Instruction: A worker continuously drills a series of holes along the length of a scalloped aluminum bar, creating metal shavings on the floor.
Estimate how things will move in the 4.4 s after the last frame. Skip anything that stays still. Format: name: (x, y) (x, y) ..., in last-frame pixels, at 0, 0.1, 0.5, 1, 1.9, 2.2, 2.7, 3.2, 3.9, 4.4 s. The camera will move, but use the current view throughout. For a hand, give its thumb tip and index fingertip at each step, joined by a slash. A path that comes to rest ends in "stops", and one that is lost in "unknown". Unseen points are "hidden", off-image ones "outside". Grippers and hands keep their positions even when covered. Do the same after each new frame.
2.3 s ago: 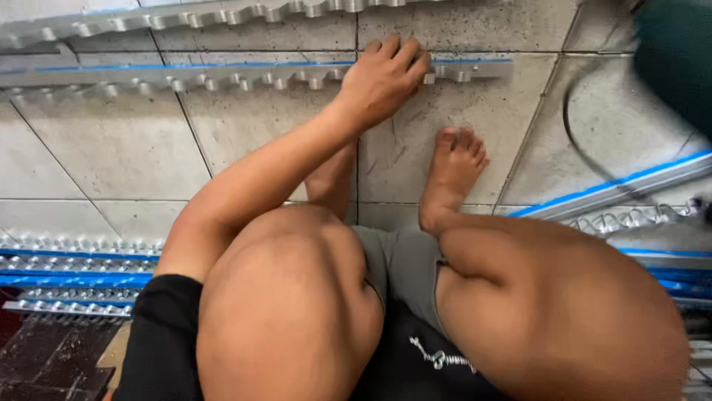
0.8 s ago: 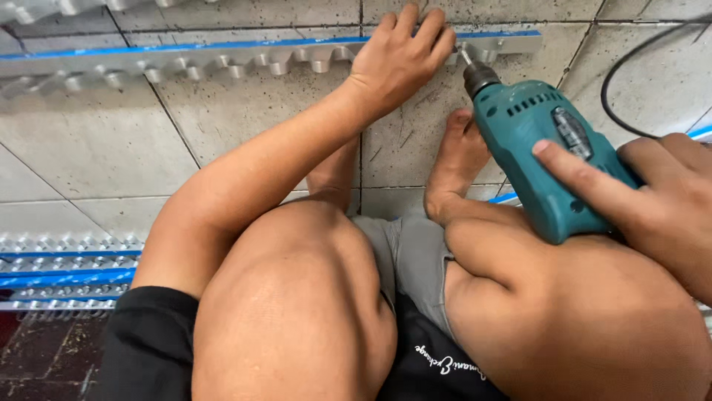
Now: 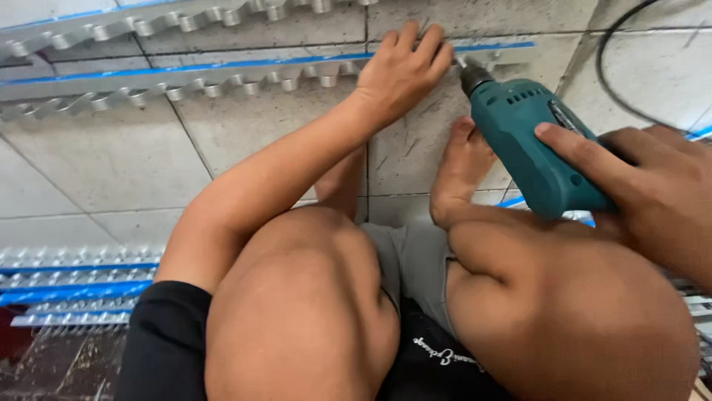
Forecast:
teal electric drill: (534, 143) (544, 148) (614, 158) (556, 152) (555, 146) (558, 142) (547, 144) (536, 137) (604, 173) (545, 157)
scalloped aluminum bar with blue edge: (261, 74) (261, 71) (286, 63) stops
left hand: (435, 44)/(435, 49) (436, 49)/(436, 57) (442, 55)/(447, 25) (441, 42)/(442, 43) (437, 35)/(440, 35) (436, 36)/(440, 37) (437, 33)/(441, 34) (435, 33)/(439, 34) (422, 65)/(435, 42) (421, 50)/(423, 48)
right hand: (559, 215)/(548, 128) (612, 220)/(570, 140) (535, 303)/(543, 267) (619, 215)/(590, 148) (601, 215)/(591, 143) (595, 210)/(589, 129) (571, 211)/(543, 138) (548, 213)/(532, 130) (640, 261)/(658, 169) (607, 214)/(577, 152)

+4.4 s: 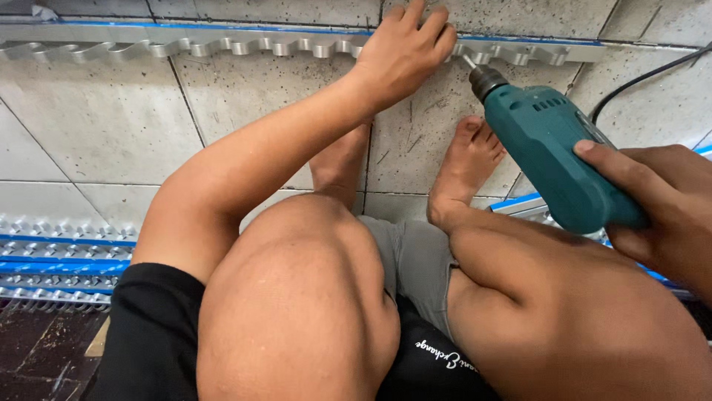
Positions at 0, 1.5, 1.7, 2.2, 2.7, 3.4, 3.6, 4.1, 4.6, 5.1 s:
teal electric drill: (553, 153) (536, 136) (526, 130) (621, 169) (558, 146) (537, 135) (546, 131) (538, 139) (503, 141) (506, 135)
scalloped aluminum bar with blue edge: (300, 40) (302, 37) (299, 40) (319, 41) (312, 41) (311, 34) (313, 39) (323, 38) (329, 31) (328, 30)
left hand: (435, 41)/(438, 39) (431, 27)/(436, 28) (440, 36)/(446, 21) (468, 40)/(478, 21) (422, 33)/(429, 30) (440, 41)/(450, 20) (434, 34)/(437, 34) (432, 25)/(438, 24) (435, 16)/(441, 22) (434, 17)/(440, 23)
right hand: (612, 215)/(587, 146) (544, 205)/(532, 123) (549, 197)/(535, 115) (657, 176)/(683, 234) (619, 213)/(596, 139) (609, 195)/(550, 122) (628, 199)/(568, 120) (605, 209)/(561, 125) (520, 231)/(500, 140) (508, 215)/(494, 133)

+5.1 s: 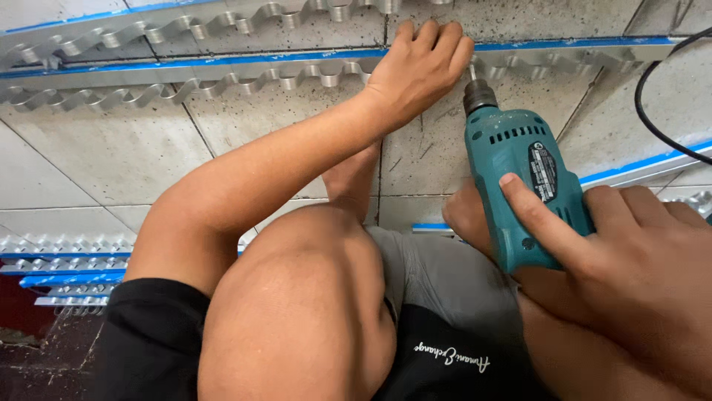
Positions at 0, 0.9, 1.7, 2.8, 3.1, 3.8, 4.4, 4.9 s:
teal electric drill: (523, 182) (568, 205) (514, 181) (500, 175) (505, 163) (567, 178) (533, 174) (517, 173)
left hand: (445, 43)/(451, 49) (432, 61)/(442, 44) (403, 50)/(411, 53) (405, 43)/(410, 55) (410, 46)/(413, 48) (411, 62)/(413, 65) (414, 52)/(423, 52) (425, 48)/(427, 54)
right hand: (525, 259)/(511, 182) (612, 288)/(603, 213) (571, 244)/(531, 179) (524, 268)/(485, 175) (544, 222)/(504, 154) (639, 249)/(600, 176) (607, 231)/(552, 168) (585, 245)/(510, 171)

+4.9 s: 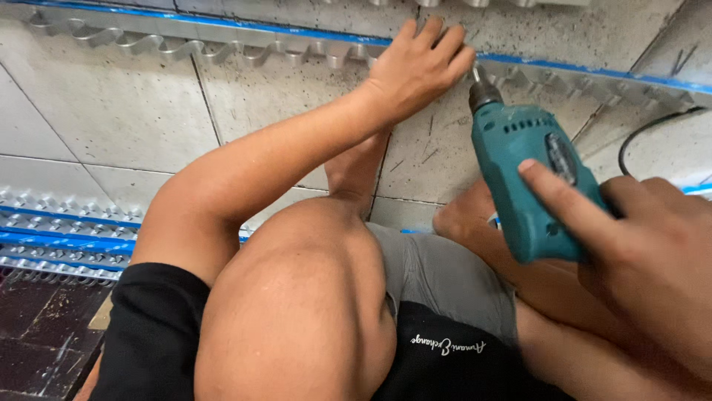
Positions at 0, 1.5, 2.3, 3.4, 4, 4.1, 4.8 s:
teal electric drill: (532, 176) (587, 184) (537, 181) (517, 186) (534, 189) (578, 204) (537, 187)
scalloped aluminum bar with blue edge: (358, 50) (370, 56) (364, 56) (371, 56) (387, 62) (395, 60) (380, 60)
left hand: (453, 48)/(456, 54) (433, 63)/(439, 59) (439, 53)/(443, 60) (445, 55)/(448, 56) (443, 55)/(445, 68) (448, 56)/(462, 55) (439, 59)/(444, 59)
right hand: (589, 253)/(527, 172) (644, 265)/(632, 180) (593, 236)/(556, 173) (537, 269)/(507, 186) (601, 254)/(554, 181) (629, 287)/(611, 200) (594, 253)/(558, 185)

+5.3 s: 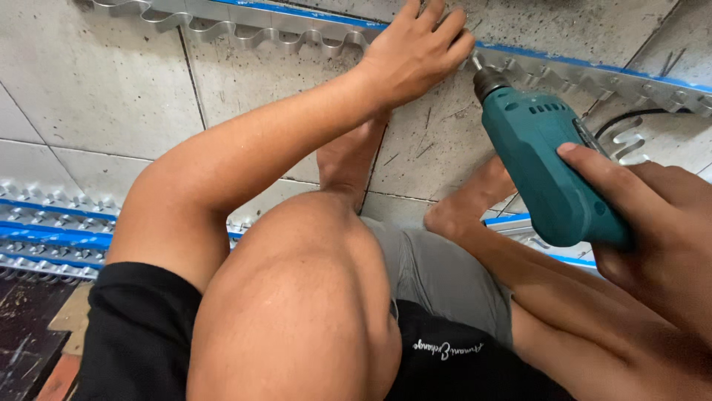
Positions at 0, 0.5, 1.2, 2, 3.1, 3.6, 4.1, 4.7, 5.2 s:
teal electric drill: (547, 162) (516, 167) (533, 159) (551, 182) (521, 162) (524, 150) (543, 163) (566, 179) (544, 166)
scalloped aluminum bar with blue edge: (384, 38) (395, 37) (400, 41) (410, 47) (409, 44) (412, 46) (434, 44) (434, 49) (429, 45)
left hand: (452, 39)/(459, 34) (449, 31)/(453, 40) (460, 41)/(466, 36) (445, 44)/(447, 46) (448, 40)/(451, 45) (453, 48)/(461, 41) (477, 50)/(480, 47) (442, 42)/(449, 37) (444, 40)/(456, 34)
right hand: (612, 231)/(569, 148) (518, 257)/(498, 170) (580, 243)/(537, 152) (607, 251)/(580, 178) (528, 283)/(508, 151) (581, 232)/(536, 140) unknown

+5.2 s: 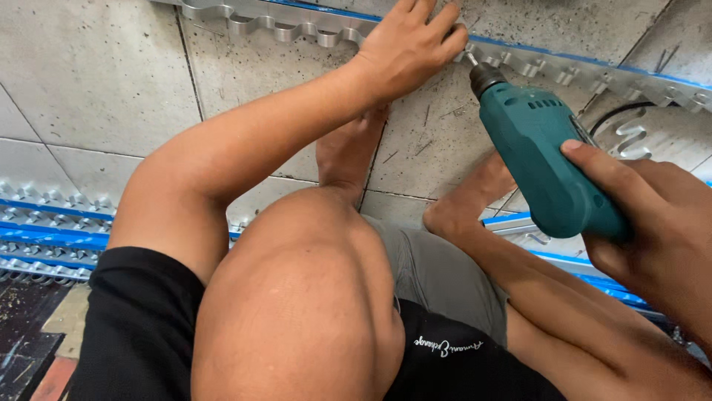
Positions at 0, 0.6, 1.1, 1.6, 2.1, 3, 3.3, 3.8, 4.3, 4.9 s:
teal electric drill: (545, 154) (535, 157) (533, 150) (532, 144) (593, 167) (553, 139) (559, 135) (559, 138) (534, 142) (538, 134)
scalloped aluminum bar with blue edge: (428, 38) (432, 35) (432, 36) (447, 45) (460, 33) (453, 33) (448, 29) (450, 28) (459, 31) (458, 31)
left hand: (443, 33)/(455, 26) (447, 31)/(456, 26) (450, 29)/(455, 26) (446, 31)/(451, 35) (458, 36)/(460, 24) (446, 32)/(451, 19) (445, 24)/(455, 14) (446, 31)/(454, 17) (446, 17)/(461, 9) (446, 15)/(460, 13)
right hand: (599, 214)/(569, 146) (570, 240)/(525, 155) (542, 270)/(515, 142) (597, 218)/(541, 136) (644, 247)/(637, 165) (610, 196)/(577, 131) (621, 202)/(589, 123) (618, 198)/(590, 124) (552, 240)/(522, 135) (579, 213)/(535, 124)

